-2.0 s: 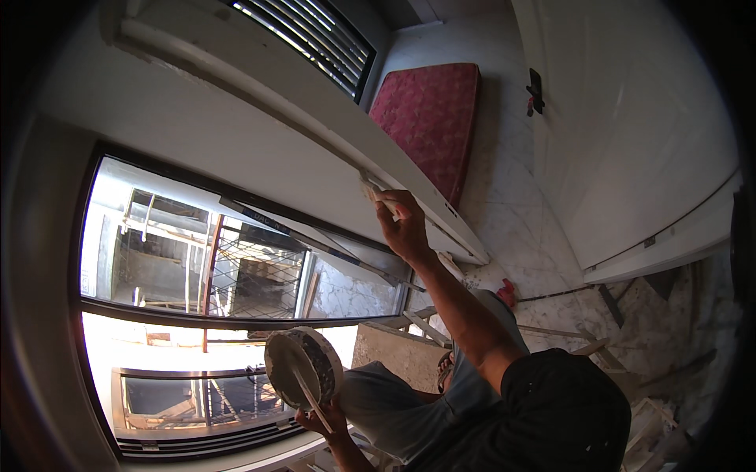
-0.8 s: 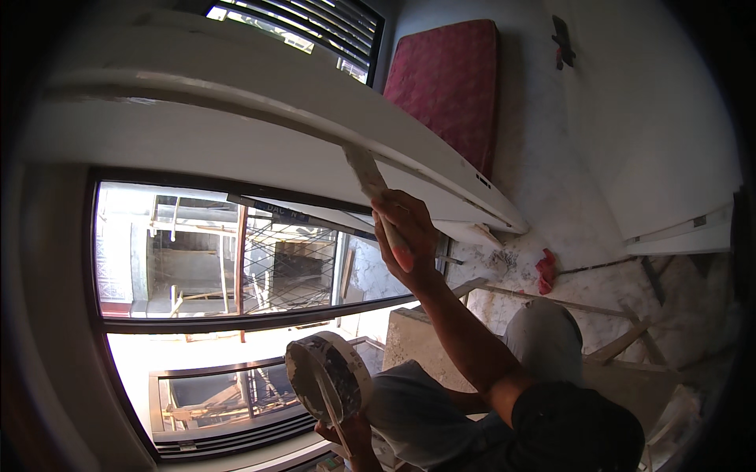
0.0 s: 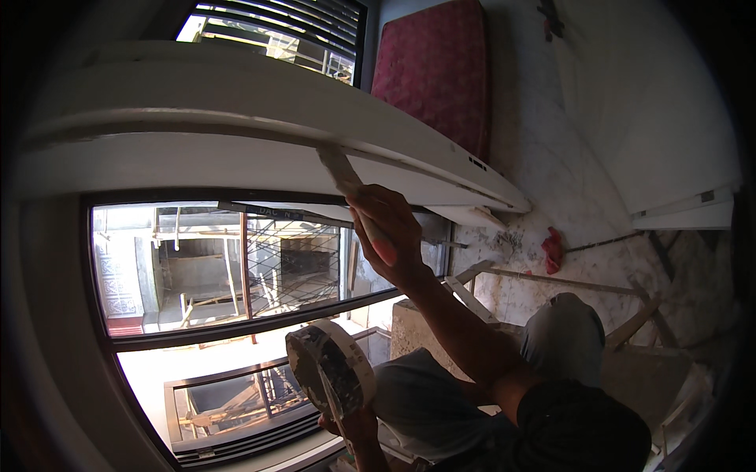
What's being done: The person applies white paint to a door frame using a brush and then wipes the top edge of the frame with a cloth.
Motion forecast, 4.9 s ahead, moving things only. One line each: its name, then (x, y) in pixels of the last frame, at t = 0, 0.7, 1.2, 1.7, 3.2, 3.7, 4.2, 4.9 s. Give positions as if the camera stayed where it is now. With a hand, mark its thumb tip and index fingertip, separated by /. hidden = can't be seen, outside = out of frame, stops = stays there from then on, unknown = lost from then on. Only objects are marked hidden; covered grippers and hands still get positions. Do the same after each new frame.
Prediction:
paintbrush with red-tipped handle: (354, 195) (360, 195) (367, 193) (373, 192) (388, 190) (393, 190) (400, 191) (407, 193)
left hand: (346, 399)/(338, 395) (365, 400)/(341, 398) (358, 398)/(343, 394) (335, 402)/(330, 389) (363, 394)/(338, 398) (369, 395)/(339, 396) (369, 396)/(340, 395) (343, 397)/(333, 394)
right hand: (352, 214)/(350, 198) (359, 207)/(361, 191) (364, 206)/(368, 188) (372, 205)/(375, 188) (389, 203)/(393, 188) (395, 204)/(398, 189) (400, 203)/(405, 190) (408, 204)/(412, 191)

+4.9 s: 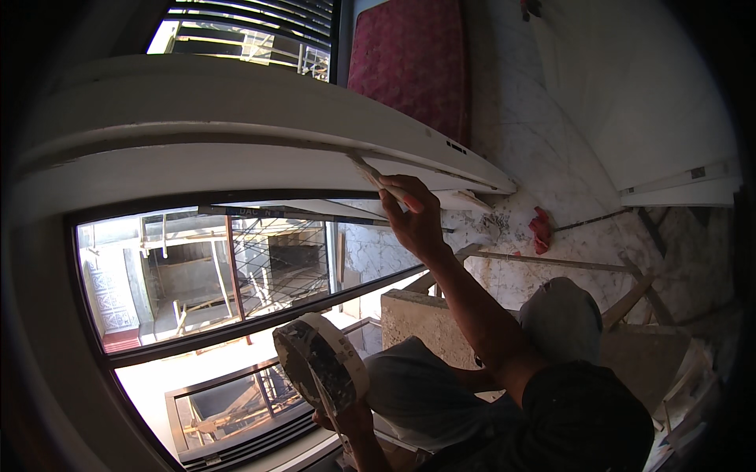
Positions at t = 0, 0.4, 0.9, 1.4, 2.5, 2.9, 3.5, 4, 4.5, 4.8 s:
paintbrush with red-tipped handle: (383, 183) (391, 195) (409, 199) (406, 196) (381, 188) (380, 187) (383, 186) (394, 185) (402, 185) (407, 185)
right hand: (384, 194)/(387, 181) (392, 204)/(395, 190) (412, 201)/(418, 199) (396, 203)/(399, 196) (375, 200)/(376, 187) (373, 198)/(372, 188) (374, 194)/(383, 186) (387, 191)/(396, 186) (396, 189)/(401, 187) (400, 189)/(405, 189)

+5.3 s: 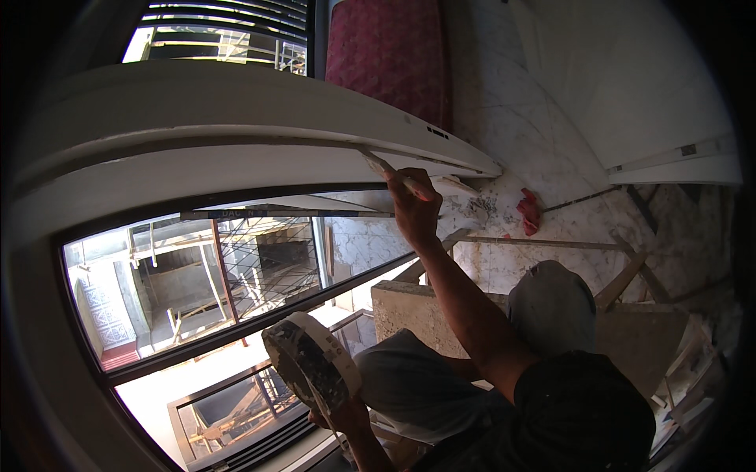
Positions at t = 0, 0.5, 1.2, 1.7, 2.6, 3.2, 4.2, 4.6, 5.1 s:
paintbrush with red-tipped handle: (396, 175) (403, 173) (414, 173) (380, 176) (313, 168) (327, 196) (702, 252) hidden (685, 169)
small paint bucket with stir stick: (311, 361) (311, 361) (311, 361) (312, 361) (316, 358) (312, 352) (431, 217) (503, 202) (323, 264)
left hand: (330, 389)/(323, 382) (328, 388)/(321, 381) (328, 390)/(321, 381) (327, 391)/(323, 381) (330, 391)/(327, 381) (317, 347)/(319, 328) (371, 254)/(398, 225) (429, 240)/(448, 214) (307, 320)/(326, 289)
right hand: (389, 177)/(393, 177) (397, 174)/(401, 177) (405, 170)/(409, 173) (374, 181)/(380, 178) (303, 178)/(307, 167) (333, 201)/(336, 196) (707, 261)/(702, 241) unknown

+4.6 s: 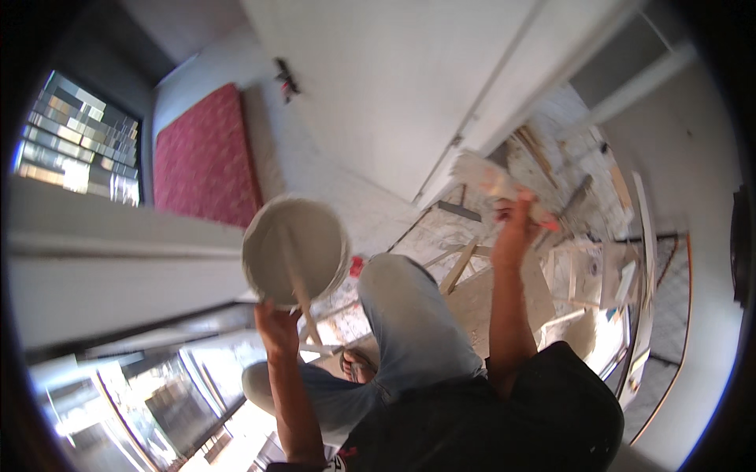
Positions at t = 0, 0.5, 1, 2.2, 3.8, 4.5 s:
paintbrush with red-tipped handle: (503, 189) (365, 182) (234, 285) (266, 389) (309, 417) (300, 411)
small paint bucket with stir stick: (295, 251) (202, 339) (256, 437) (324, 412) stops
left hand: (264, 301)/(270, 281) (210, 400)/(212, 371) (286, 457)/(289, 444) (354, 412)/(352, 410) (364, 445)/(368, 445) (123, 355)/(114, 363)
right hand: (523, 191)/(510, 185) (435, 147)/(416, 148) (262, 218)/(267, 218) (278, 352)/(284, 353) (319, 391)/(318, 369) (334, 191)/(342, 174)

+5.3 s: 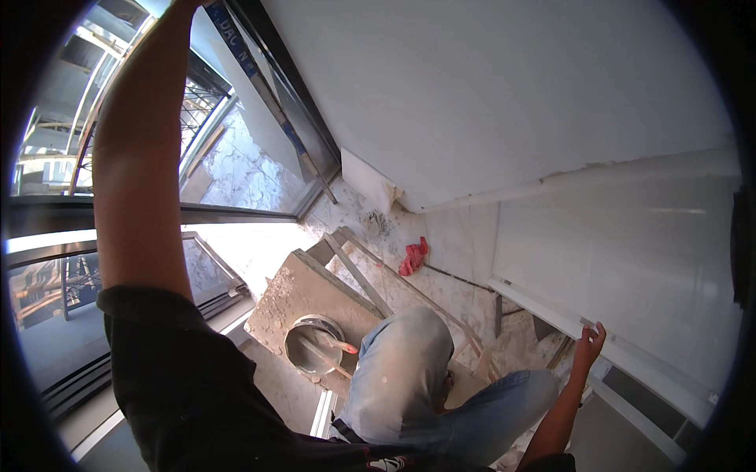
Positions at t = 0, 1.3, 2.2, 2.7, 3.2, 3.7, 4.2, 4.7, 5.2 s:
long metal bar with blue labels: (281, 118) hidden (500, 294) (484, 310) (488, 309) (489, 308) (485, 307) (474, 307) (479, 304)
left hand: outside (555, 246)/(575, 235) (473, 269)/(454, 272) (484, 297)/(478, 301) (489, 297)/(486, 299) (487, 295)/(484, 297) (479, 290)/(477, 293) (466, 289)/(462, 292) (477, 292)/(474, 295)
right hand: (587, 327)/(597, 322) (425, 248)/(438, 215) (603, 347)/(601, 340) (581, 365)/(575, 362) (608, 403)/(625, 409) (583, 398)/(602, 384) (577, 391)/(592, 378) (563, 386)/(578, 374) (573, 393)/(588, 380)

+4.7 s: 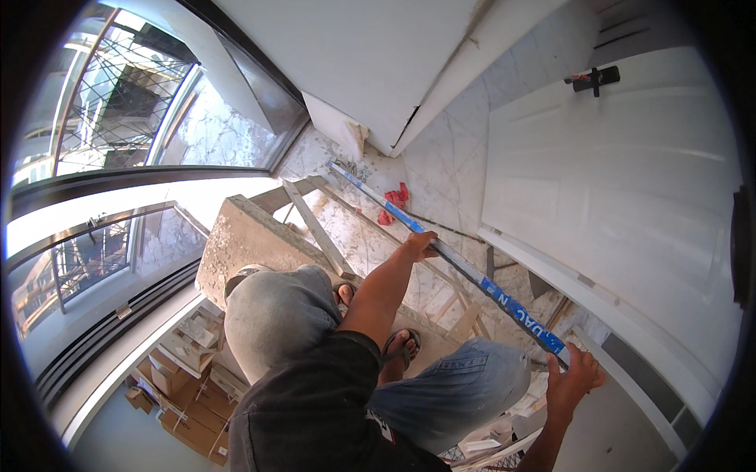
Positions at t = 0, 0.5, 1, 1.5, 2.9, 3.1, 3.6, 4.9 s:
long metal bar with blue labels: (450, 255) (455, 251) (444, 250) (430, 246) (405, 244) (405, 244) (404, 247) (382, 249)
left hand: (436, 232)/(433, 236) (449, 236)/(446, 239) (436, 232)/(434, 236) (432, 235)/(429, 241) (424, 242)/(414, 247) (423, 242)/(413, 248) (414, 235)/(403, 241) (373, 209)/(344, 216)
right hand: (552, 359)/(571, 345) (565, 370)/(584, 355) (545, 356)/(563, 343) (521, 336)/(535, 328) (492, 332)/(502, 329) (493, 338)/(503, 332) (506, 347)/(510, 342) (556, 365)/(558, 383)

